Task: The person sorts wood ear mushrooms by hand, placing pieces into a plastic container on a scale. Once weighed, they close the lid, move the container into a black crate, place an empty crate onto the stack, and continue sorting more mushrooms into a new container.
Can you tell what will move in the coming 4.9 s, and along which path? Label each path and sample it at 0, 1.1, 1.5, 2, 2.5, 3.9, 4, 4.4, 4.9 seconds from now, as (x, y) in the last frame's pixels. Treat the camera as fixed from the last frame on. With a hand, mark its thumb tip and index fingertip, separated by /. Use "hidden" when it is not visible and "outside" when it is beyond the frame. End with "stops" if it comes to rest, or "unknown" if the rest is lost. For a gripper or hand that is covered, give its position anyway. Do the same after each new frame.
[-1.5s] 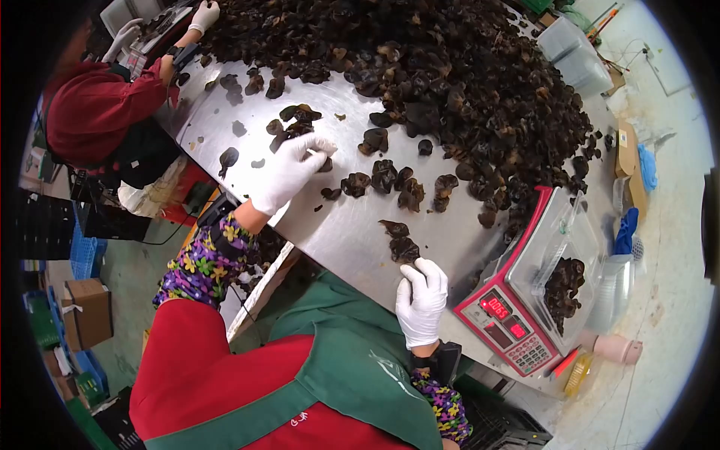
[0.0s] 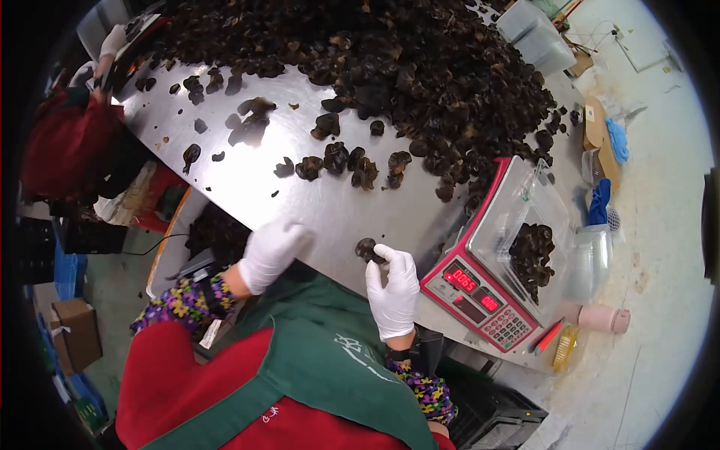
wood ear mushroom piece: (368, 250) (354, 252) (353, 252) (351, 251) (351, 252) (393, 273) (475, 281) hidden hidden
small bunch of wood ear mushrooms: (340, 157) (340, 157) (340, 157) (340, 157) (340, 157) (338, 175) (365, 176) (560, 261) hidden
wood ear mushroom piece: (364, 173) (273, 199) hidden hidden hidden hidden hidden hidden hidden
left hand: (304, 240)/(304, 236) (271, 182)/(277, 189) (252, 185)/(249, 168) (208, 194)/(204, 189) (271, 123)/(256, 91) (359, 178)/(361, 171) (390, 182)/(393, 174) (566, 274)/(573, 260) (464, 181)/(471, 174)
right hand: (371, 264)/(379, 248) (359, 265)/(362, 247) unknown

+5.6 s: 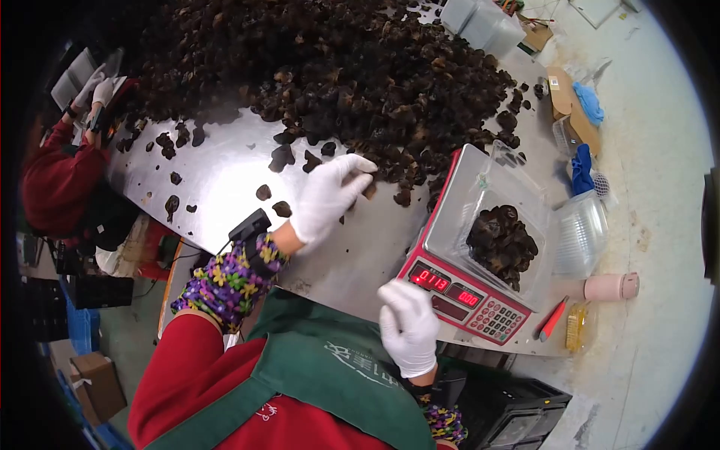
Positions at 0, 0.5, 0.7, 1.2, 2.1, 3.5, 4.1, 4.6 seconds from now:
brownish wood ear mushroom piece: (369, 189) (351, 202) hidden hidden hidden hidden hidden hidden
small bunch of wood ear mushrooms: hidden hidden hidden hidden hidden (305, 179) (307, 183) (271, 201)
left hand: (369, 186)/(373, 177) (368, 203)/(369, 173) (366, 238)/(369, 203) (313, 280)/(306, 277) (220, 221)/(199, 202) (315, 236)/(323, 222) (295, 191)/(309, 171) (268, 186)/(280, 175)
right hand: (383, 307)/(384, 288) (527, 270)/(544, 246) (525, 276)/(550, 250) (412, 313)/(412, 293) (347, 293)/(338, 277) (343, 283)/(338, 268) stops

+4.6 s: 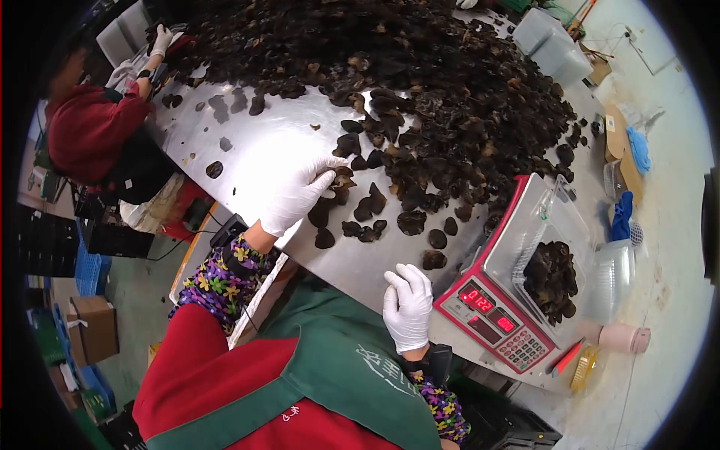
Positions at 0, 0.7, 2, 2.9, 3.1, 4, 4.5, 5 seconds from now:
left hand: (334, 174)/(348, 165) (345, 195)/(348, 187) (358, 237)/(365, 202) (389, 231)/(398, 213) (384, 208)/(391, 203) (549, 263)/(562, 237) (416, 225)/(421, 213) (430, 249)/(436, 237)
right hand: (391, 288)/(389, 274) (387, 311)/(388, 296) (558, 339)/(568, 334) (561, 345)/(569, 337) (563, 346)/(573, 339) (564, 356)/(574, 351) (567, 346)/(577, 338) (570, 341)/(577, 332)

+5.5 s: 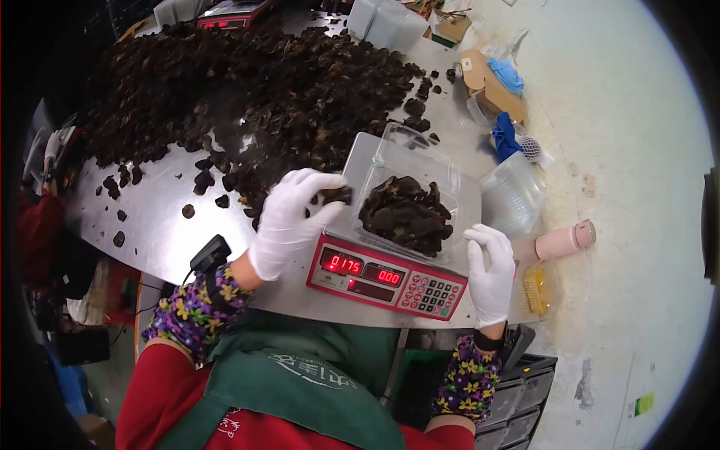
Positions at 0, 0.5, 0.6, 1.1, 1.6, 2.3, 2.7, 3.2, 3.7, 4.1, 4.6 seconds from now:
clear plastic clamshell container: (407, 206) (405, 205) (403, 204) (407, 211) (406, 214) (511, 379) outside hidden hidden hidden hidden
clear plastic clamshell container: hidden hidden hidden (509, 196) (509, 196) (509, 196) (509, 196) (509, 196) (509, 196) (507, 193) (436, 202)
left hand: (331, 205)/(341, 180) (351, 222)/(350, 202) (356, 221)/(354, 202) (361, 220)/(357, 211) (355, 235)/(350, 226) (398, 344)/(409, 328) (369, 310)/(372, 306) (334, 284)/(339, 280) (219, 258)/(226, 252) (247, 196)/(248, 183) (262, 212)/(266, 196)
right hand: (471, 245)/(471, 235) (480, 166)/(467, 162) (479, 160)/(462, 159) (449, 253)/(456, 238) (441, 264)/(445, 259) (526, 409)/(539, 398) outside (591, 378)/(597, 368) (510, 211)/(510, 207) (518, 215)/(523, 218) (446, 243)/(450, 240)

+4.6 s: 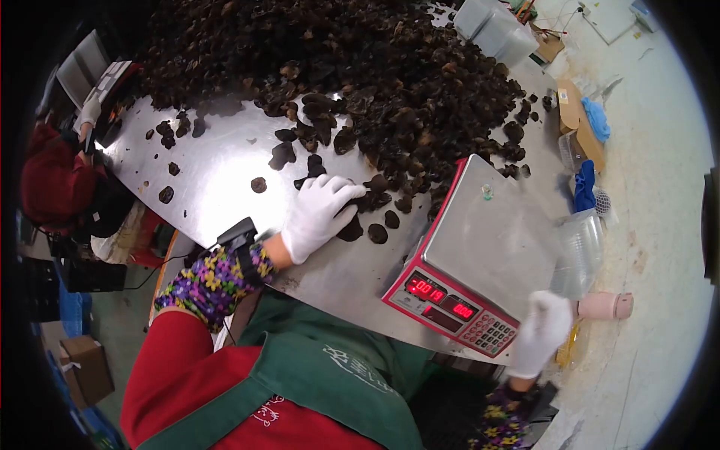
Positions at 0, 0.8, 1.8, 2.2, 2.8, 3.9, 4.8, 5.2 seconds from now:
clear plastic clamshell container: (534, 259) (498, 245) (503, 249) stops
left hand: (351, 211)/(360, 196) (311, 260)/(302, 215) (314, 194)/(313, 197) (183, 225)/(179, 222) (298, 200)/(301, 175) (318, 171)/(316, 156) (300, 198)/(305, 175) (330, 162)/(333, 149)
right hand: (531, 301)/(536, 300) (470, 305)/(474, 283) (314, 270)/(320, 238) (313, 270)/(320, 237) unknown

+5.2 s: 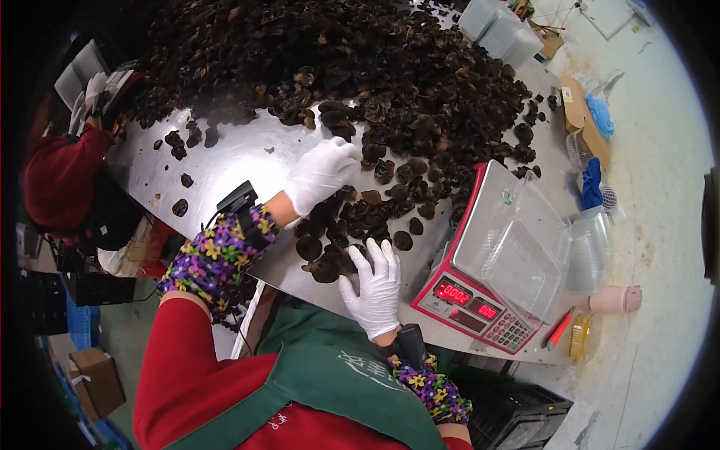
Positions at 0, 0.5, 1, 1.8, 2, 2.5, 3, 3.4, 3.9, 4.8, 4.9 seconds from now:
large handful of wood ear mushrooms: (341, 228) (341, 228) (341, 228) (341, 228) (341, 228) (341, 228) (341, 228) (341, 228) (334, 243) (435, 249) (497, 265)
left hand: (354, 170)/(357, 158) (365, 192)/(372, 181) (362, 192)/(364, 186) (330, 215)/(339, 198) (310, 205)/(313, 177) (374, 195)/(374, 188) (194, 243)/(185, 233) (308, 183)/(302, 153) (333, 258)/(330, 211) (461, 205)/(464, 209) (527, 226)/(524, 227)
right hand: (344, 278)/(354, 247) (344, 278)/(353, 247) (346, 278)/(353, 248) (346, 278)/(356, 246) (345, 282)/(363, 247) (354, 281)/(369, 251) (354, 285)/(369, 252) (340, 288)/(379, 246) (314, 284)/(346, 230) (410, 263)/(483, 213) (468, 273)/(542, 231)

